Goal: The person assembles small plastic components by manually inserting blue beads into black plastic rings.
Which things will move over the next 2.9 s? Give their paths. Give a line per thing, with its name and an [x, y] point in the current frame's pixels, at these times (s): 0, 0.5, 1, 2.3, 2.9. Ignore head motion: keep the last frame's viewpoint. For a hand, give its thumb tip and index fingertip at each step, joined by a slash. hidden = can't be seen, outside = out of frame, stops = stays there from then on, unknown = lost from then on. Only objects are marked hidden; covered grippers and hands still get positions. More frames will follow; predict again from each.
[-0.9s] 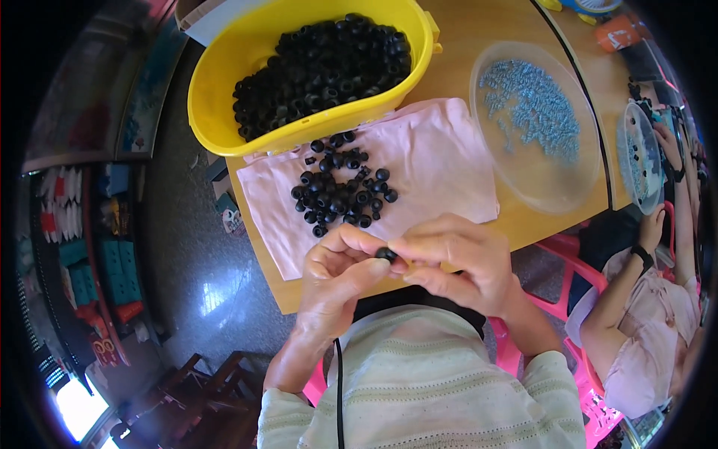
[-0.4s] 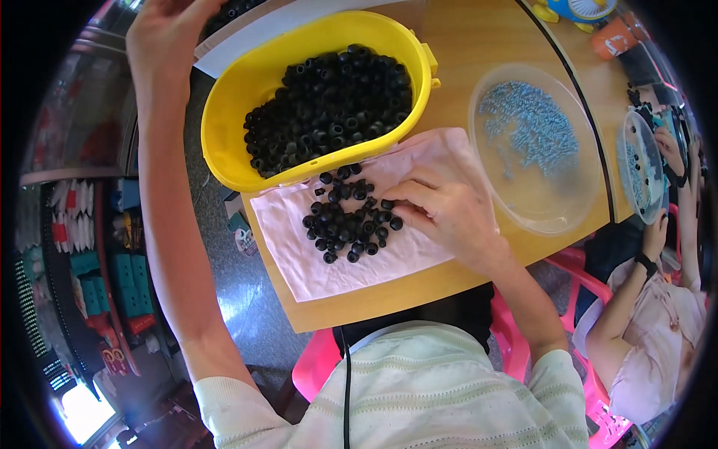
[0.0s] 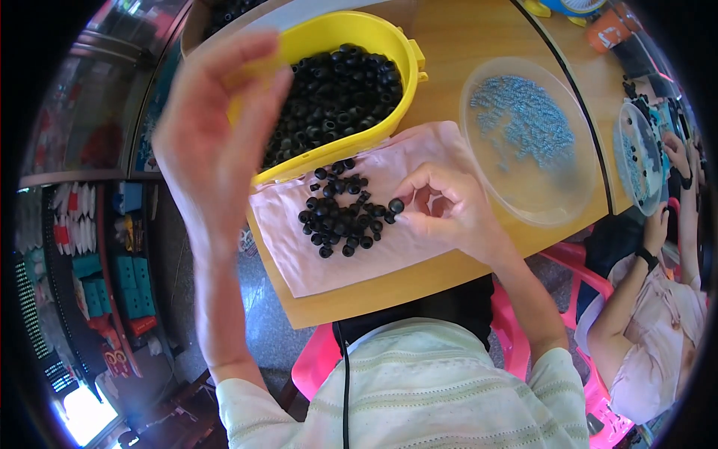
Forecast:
black plastic ring: [396, 207] [423, 264] [410, 266] [406, 273] [401, 288]
left hand: [280, 76]/[271, 44] [402, 274]/[414, 248] [401, 284]/[401, 260] [404, 283]/[401, 257] [401, 301]/[405, 278]
right hand: [406, 218]/[401, 200] [434, 266]/[415, 257] [493, 202]/[491, 189] [432, 281]/[429, 267] [419, 289]/[416, 277]

